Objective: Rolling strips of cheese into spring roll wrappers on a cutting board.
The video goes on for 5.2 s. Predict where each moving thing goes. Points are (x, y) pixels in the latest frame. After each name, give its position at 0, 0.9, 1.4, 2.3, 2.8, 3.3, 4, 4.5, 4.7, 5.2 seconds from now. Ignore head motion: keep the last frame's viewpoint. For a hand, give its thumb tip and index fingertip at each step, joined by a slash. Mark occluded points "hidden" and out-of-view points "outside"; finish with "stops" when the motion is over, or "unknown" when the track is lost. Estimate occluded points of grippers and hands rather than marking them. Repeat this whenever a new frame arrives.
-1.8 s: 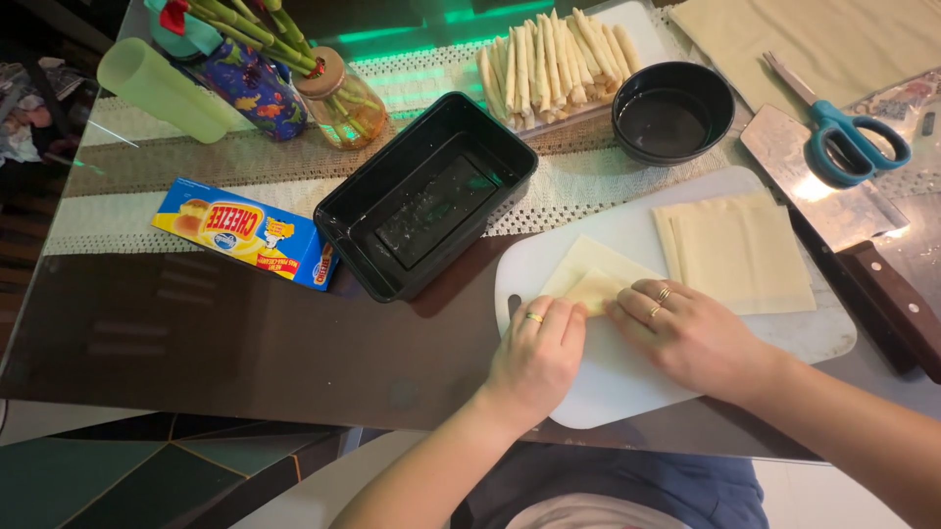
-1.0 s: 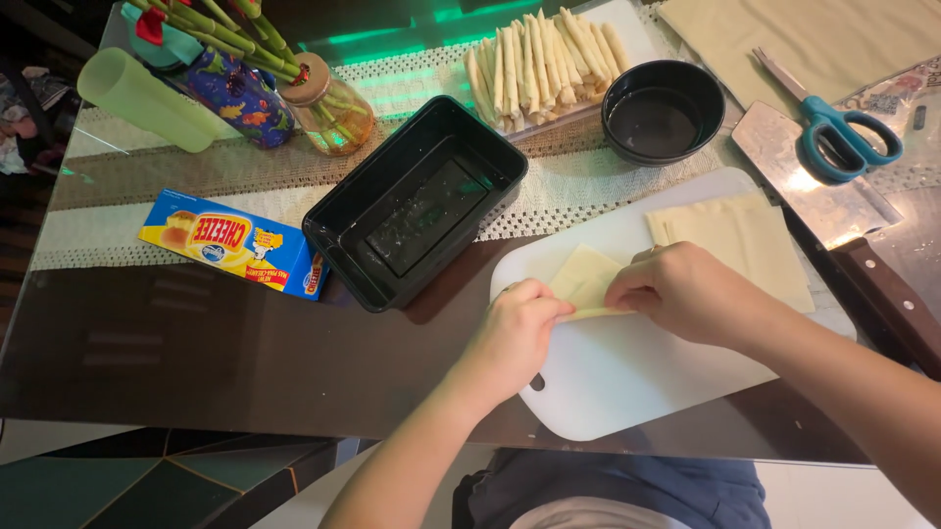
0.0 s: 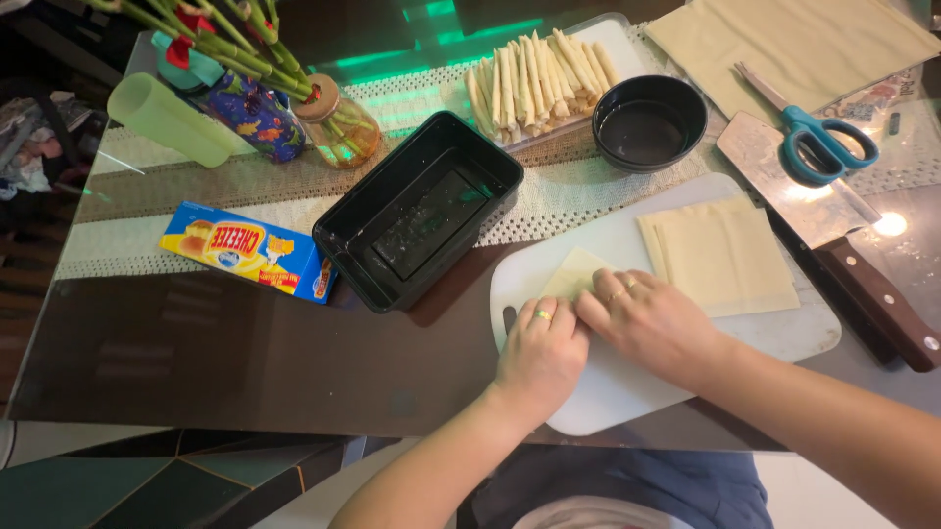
cheese-filled spring roll wrapper: (579, 289) (586, 291) (588, 289) (586, 305) (591, 306) (595, 314) stops
left hand: (576, 336)/(577, 323) (581, 336)/(613, 299) (582, 335)/(612, 300) (532, 323)/(545, 319) (551, 333)/(565, 306) (551, 327)/(565, 323) (559, 352)/(563, 317) (549, 340)/(559, 315) (551, 339)/(560, 313) (552, 339)/(556, 329)
right hand: (606, 318)/(596, 298) (645, 300)/(653, 291) (628, 295)/(622, 279) (639, 343)/(619, 315) (636, 345)/(619, 318) (652, 342)/(634, 321) (670, 357)/(626, 324) (671, 356)/(624, 321) (666, 357)/(628, 320) (643, 326)/(626, 316)

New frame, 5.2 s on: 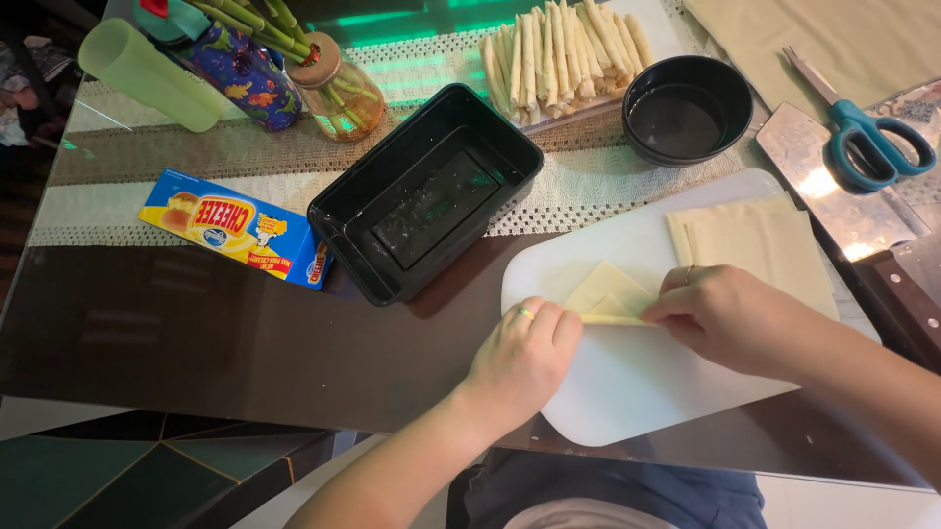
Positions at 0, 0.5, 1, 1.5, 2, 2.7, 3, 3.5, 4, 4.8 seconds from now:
cheese-filled spring roll wrapper: (612, 313) (600, 308) (606, 311) (604, 315) (594, 303) (600, 237) (584, 173) (585, 183) (603, 139) hidden
left hand: (562, 340)/(567, 330) (553, 307)/(566, 307) (566, 332)/(583, 312) (563, 327)/(582, 303) (555, 317)/(580, 299) (595, 238)/(616, 223) (572, 152)/(585, 132) (575, 167)/(586, 145) (603, 122)/(620, 114) (588, 100)/(612, 92)
right hand: (661, 330)/(642, 318) (682, 340)/(626, 309) (659, 352)/(631, 319) (643, 327)/(636, 316) (641, 336)/(609, 298) (607, 262)/(616, 245) (716, 148)/(707, 122) (673, 175)/(646, 171) (610, 192)/(624, 73) (596, 167)/(602, 69)

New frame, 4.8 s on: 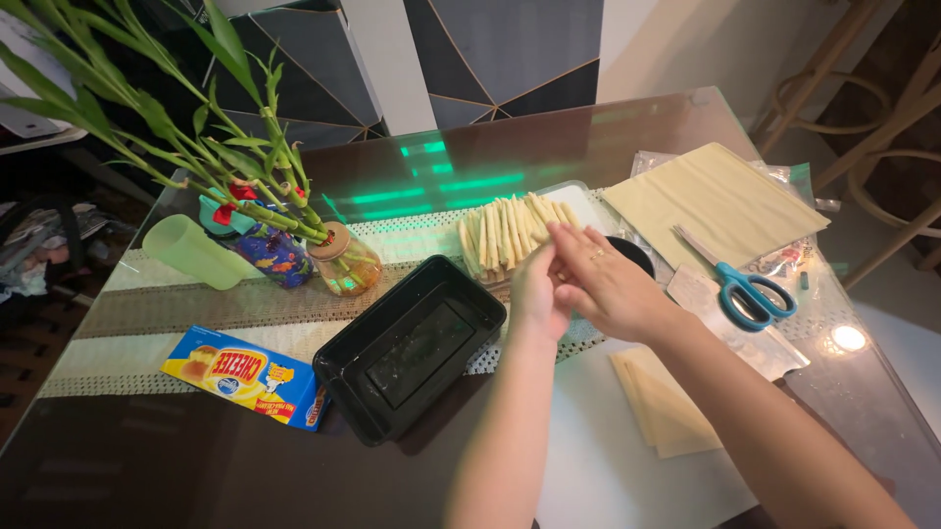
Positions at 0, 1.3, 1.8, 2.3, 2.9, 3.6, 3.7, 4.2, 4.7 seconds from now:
cheese-filled spring roll wrapper: hidden (566, 244) (570, 241) (569, 239) (579, 240) (574, 235) (576, 237) (498, 195) hidden
left hand: (549, 239)/(567, 234) (570, 233)/(579, 222) (577, 229)/(573, 224) (569, 235)/(574, 219) (574, 238)/(580, 217) (580, 239)/(570, 213) (574, 233)/(571, 213) (506, 195)/(494, 178) (521, 199)/(521, 199)
right hand: (558, 293)/(556, 223) (588, 259)/(589, 247) (582, 259)/(596, 255) (585, 252)/(573, 277) (600, 249)/(581, 279) (585, 258)/(576, 246) (587, 256)/(575, 248) (629, 227)/(629, 209) (634, 231)/(633, 214)

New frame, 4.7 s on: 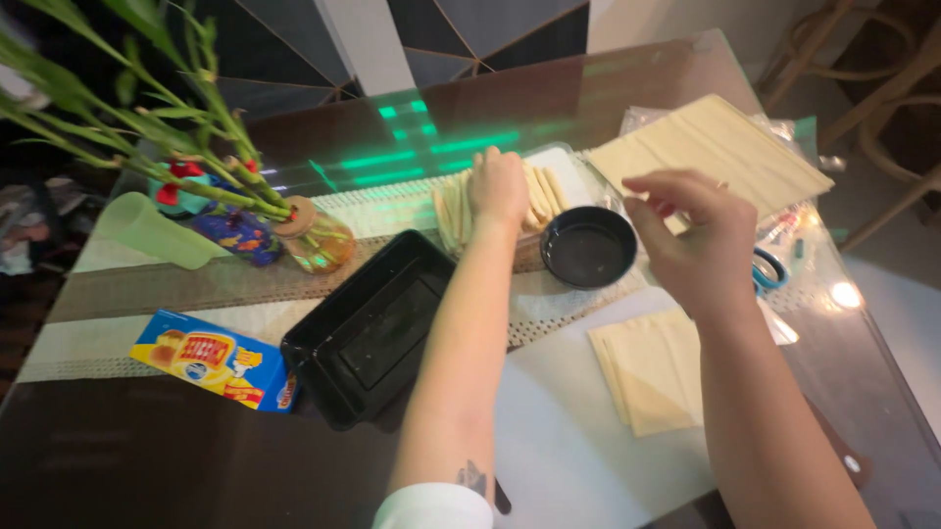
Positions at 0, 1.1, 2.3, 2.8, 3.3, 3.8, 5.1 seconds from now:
blue and yellow cheese box: (213, 360) (213, 360) (213, 360) (213, 360) (242, 367) (267, 359) (256, 353)
left hand: (513, 168)/(512, 169) (575, 353)/(580, 355) (579, 336)/(576, 304) (268, 377)/(234, 365) (279, 385)/(283, 373) (280, 383)/(273, 364) (250, 361)/(290, 315)
right hand: (632, 204)/(630, 185) (661, 334)/(644, 302) (736, 241)/(733, 220) (327, 381)/(312, 350) (288, 386)/(262, 332) (281, 385)/(269, 320) (259, 358)/(264, 302)

